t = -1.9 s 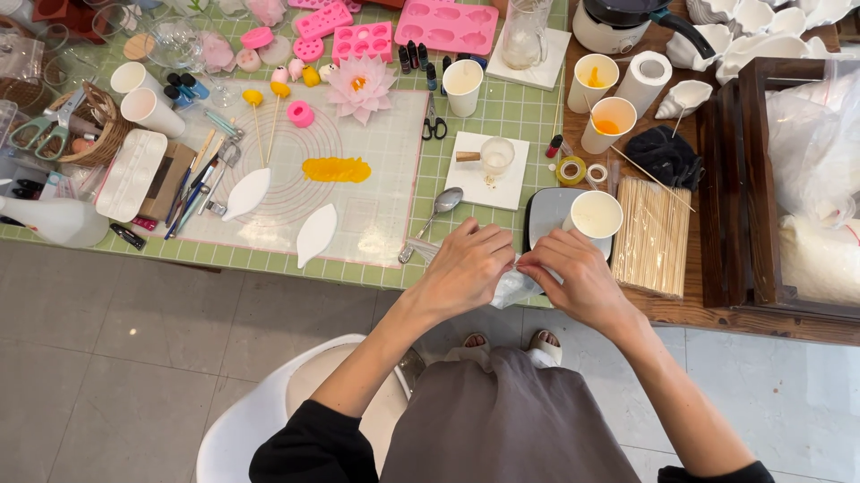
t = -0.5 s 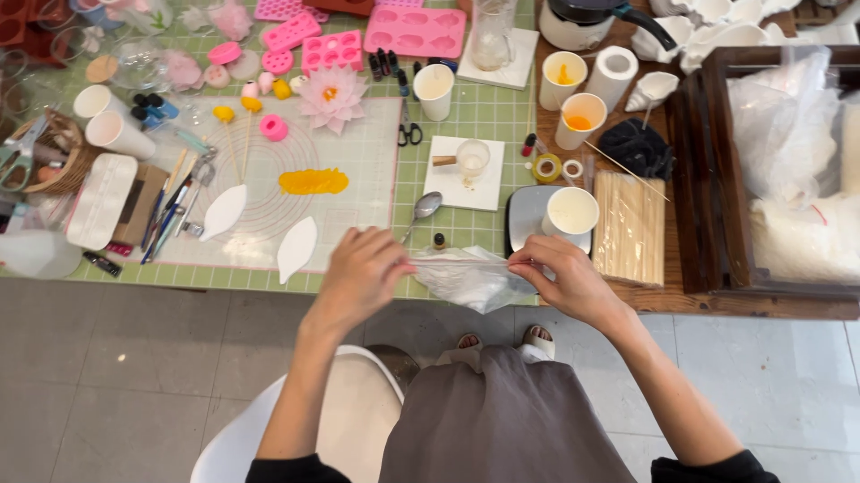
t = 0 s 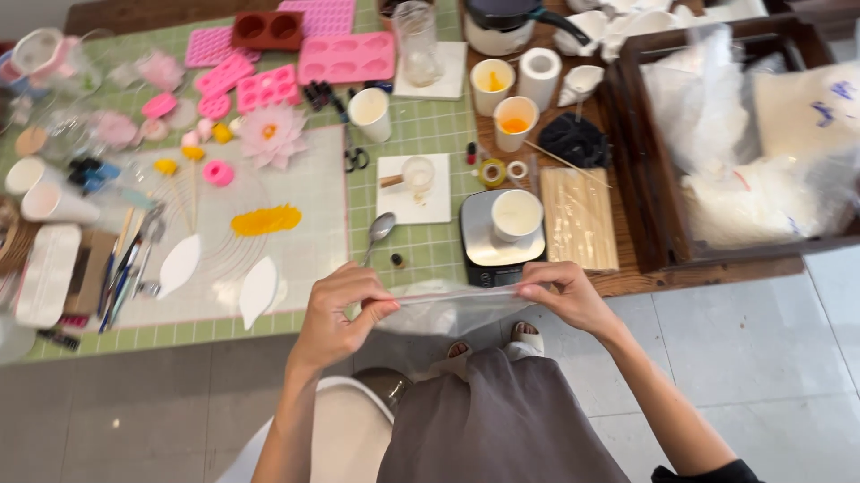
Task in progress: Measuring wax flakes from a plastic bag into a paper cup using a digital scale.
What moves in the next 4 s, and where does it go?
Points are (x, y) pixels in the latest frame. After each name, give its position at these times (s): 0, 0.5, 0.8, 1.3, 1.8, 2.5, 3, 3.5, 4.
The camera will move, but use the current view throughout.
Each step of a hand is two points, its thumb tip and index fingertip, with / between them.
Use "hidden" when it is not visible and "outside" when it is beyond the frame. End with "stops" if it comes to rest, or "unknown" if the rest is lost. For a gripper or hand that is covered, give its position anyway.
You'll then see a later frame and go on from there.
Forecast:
clear zip bag of white wax flakes: (450, 309) (525, 240) (665, 133) (715, 61) (690, 96) stops
thin plastic bag of white wax chunks: hidden hidden hidden hidden hidden (478, 260) (379, 281) (422, 231) (423, 229)
small amber bottle with black cap: (398, 260) (398, 260) (398, 260) (398, 260) (398, 260) (398, 260) (410, 238) (432, 112) (422, 125)
left hand: (396, 304)/(385, 306) (577, 90)/(569, 123) outside outside (535, 157)/(540, 161) (477, 264)/(470, 252) (380, 290)/(376, 283) (408, 250)/(419, 229) (401, 245)/(405, 236)
right hand: (520, 293)/(518, 297) (743, 185)/(717, 182) (764, 160)/(747, 160) (683, 107)/(696, 96) (740, 78)/(740, 88) (492, 265)/(496, 271) (423, 257)/(412, 233) (433, 124)/(439, 109) (426, 140)/(436, 109)

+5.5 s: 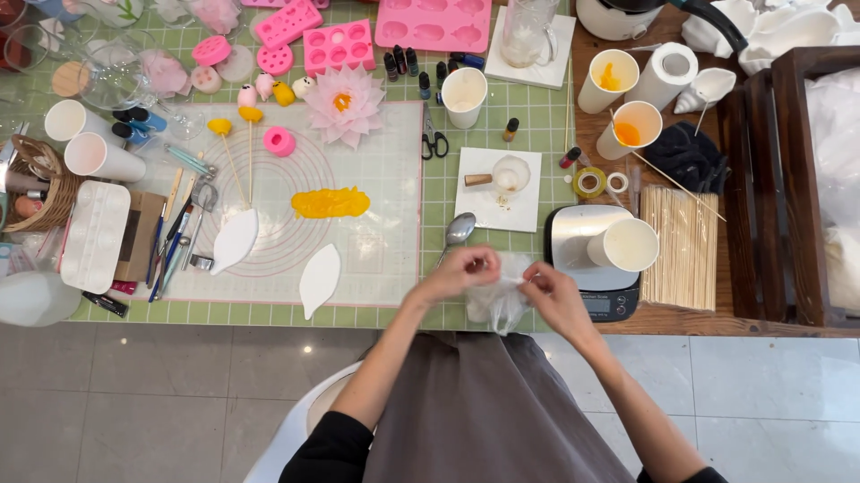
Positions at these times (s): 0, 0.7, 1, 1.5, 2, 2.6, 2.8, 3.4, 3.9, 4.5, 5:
thin plastic bag of white wax chunks: (497, 295) (495, 290) (498, 268) (501, 263) (492, 263) (496, 257) (497, 269) (497, 281) (490, 289) stops
left hand: (502, 279)/(489, 280) (472, 264)/(469, 268) (471, 261)/(465, 266) (479, 306)/(495, 291) (463, 279)/(465, 248) (480, 272)/(473, 273) (476, 292)/(477, 280) (462, 310)/(459, 306) (398, 240)/(388, 215) (318, 279)/(269, 264) (324, 348)/(305, 332)
right hand: (520, 288)/(526, 285) (534, 276)/(538, 283) (563, 265)/(558, 271) (522, 291)/(511, 280) (519, 256)/(518, 233) (513, 279)/(515, 263) (532, 302)/(528, 285) (526, 313)/(527, 291) (584, 279)/(570, 271) (436, 162)/(435, 161) (424, 162)/(437, 150)

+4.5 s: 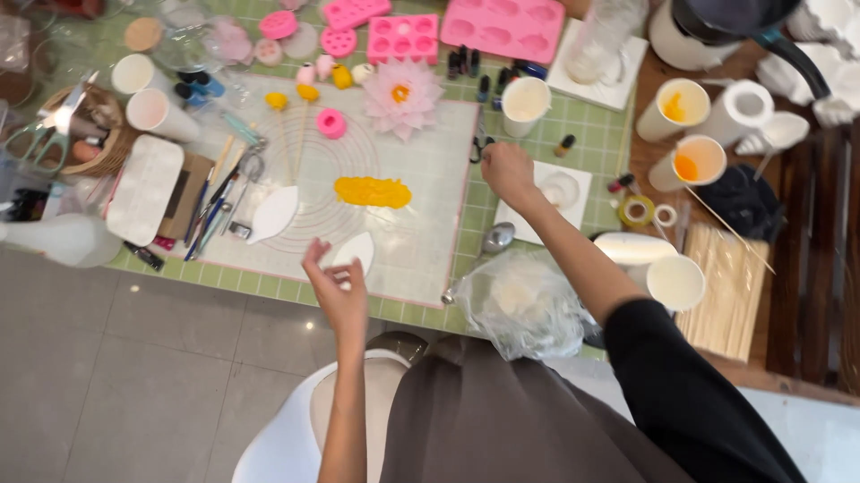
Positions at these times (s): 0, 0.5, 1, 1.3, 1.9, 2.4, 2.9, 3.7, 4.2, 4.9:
thin plastic bag of white wax chunks: (521, 302) (521, 302) (521, 302) (535, 289) (541, 274) (541, 275) stops
black-handled scissors: (480, 142) (475, 144) (515, 188) (551, 323) (568, 317) (560, 315) (554, 312) (552, 314) (578, 333) (547, 328)
left hand: (356, 262)/(312, 239) (352, 331)/(336, 312) (442, 282)/(446, 275) (509, 276)/(518, 272) (516, 269)/(558, 241) (514, 259)/(524, 257) (505, 267)/(518, 267) (505, 285)/(507, 268) (516, 296)/(510, 281) (514, 300)/(513, 287)
right hand: (488, 162)/(487, 161) (472, 159)/(487, 149) (532, 216)/(524, 214) (558, 343)/(556, 337) (551, 337)/(585, 330) (542, 333)/(578, 321) (536, 332)/(573, 315) (541, 326)/(568, 331) (560, 355)/(607, 360) (530, 342)/(567, 326)

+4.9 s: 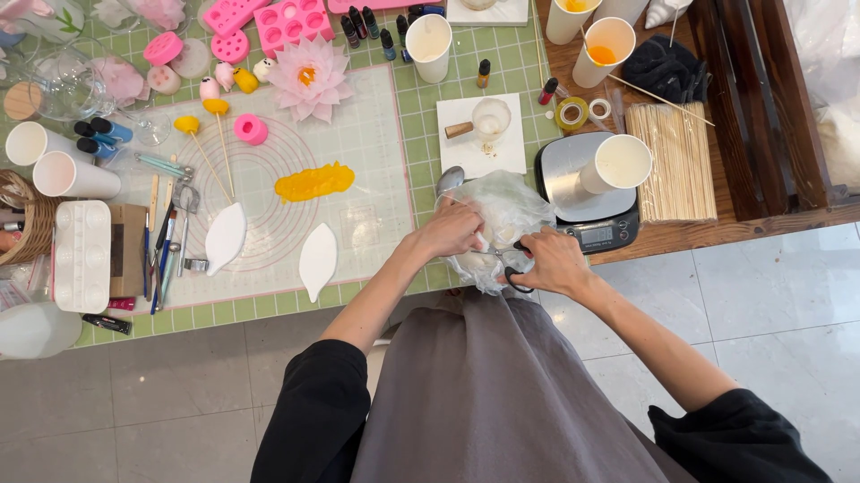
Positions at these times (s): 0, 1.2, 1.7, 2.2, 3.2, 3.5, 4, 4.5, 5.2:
thin plastic bag of white wax chunks: (494, 225) (505, 224) (500, 221) (490, 221) (488, 226) (490, 228) (508, 232) (539, 202) (539, 202)
black-handled scissors: (512, 262) (538, 249) (522, 257) (510, 254) (524, 254) (532, 262) (578, 258) (645, 210) (692, 175)
small white wax piece: hidden hidden hidden hidden hidden hidden (520, 242) (545, 186) (662, 147)
left hand: (478, 251)/(472, 239) (490, 245)/(489, 232) (484, 244)/(481, 230) (474, 242)/(471, 231) (476, 228)/(470, 222) (463, 238)/(461, 224) (508, 246)/(510, 236) (537, 190)/(533, 185) (638, 149)/(646, 133)
right hand: (504, 281)/(532, 255) (529, 278)/(566, 256) (505, 297)/(544, 245) (497, 285)/(525, 247) (513, 280)/(551, 255) (519, 284)/(558, 266) (557, 276)/(599, 271) (622, 229)/(657, 232) (669, 193)/(714, 195)

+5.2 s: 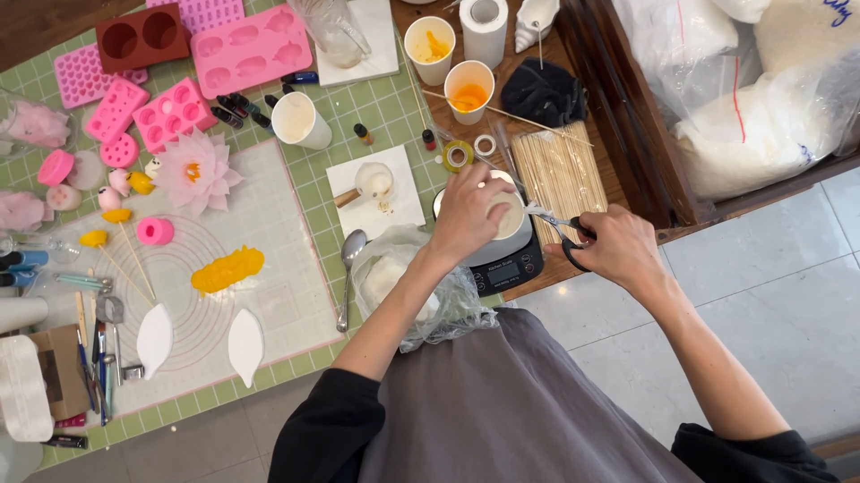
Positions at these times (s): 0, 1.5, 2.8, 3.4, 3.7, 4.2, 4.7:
thin plastic bag of white wax chunks: (410, 284) (410, 284) (410, 284) (410, 284) (419, 284) (428, 278) (421, 288)
black-handled scissors: (567, 229) (557, 211) (578, 206) (570, 284) (498, 307) (477, 297) (473, 299)
left hand: (509, 214)/(513, 197) (515, 213)/(510, 210) (501, 217)/(499, 206) (439, 280)/(439, 273) (406, 287)/(410, 271) (424, 291)/(418, 271) (430, 306)/(417, 283)
right hand: (547, 252)/(592, 244) (539, 249)/(584, 198) (552, 240)/(614, 204) (543, 292)/(578, 294) (486, 332)/(526, 321) (459, 326)/(498, 306) (458, 330)/(497, 299)

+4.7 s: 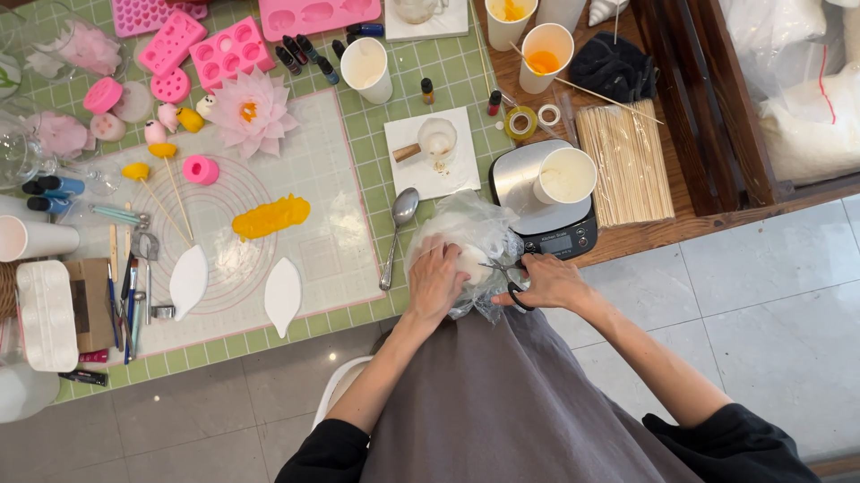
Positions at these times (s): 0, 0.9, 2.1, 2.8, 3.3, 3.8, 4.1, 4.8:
black-handled scissors: (511, 275) (494, 268) (562, 258) (624, 195) (626, 188) (672, 248) (668, 220) (671, 177)
small white wax piece: hidden hidden (519, 247) (534, 171) (562, 221) (585, 262) (580, 228) (567, 143)
left hand: (467, 278)/(457, 253) (457, 276)/(445, 259) (517, 266)/(521, 245) (566, 179)/(557, 168) (575, 280)/(575, 266) (574, 267)/(573, 260) (574, 198)/(556, 178) (576, 148)/(569, 143)
right hand: (495, 304)/(532, 278) (478, 292)/(518, 274) (552, 284)/(590, 260) (602, 219)/(639, 211) (609, 208)/(632, 210) (642, 258)/(659, 271) (646, 233)/(666, 245) (651, 198)/(669, 195)

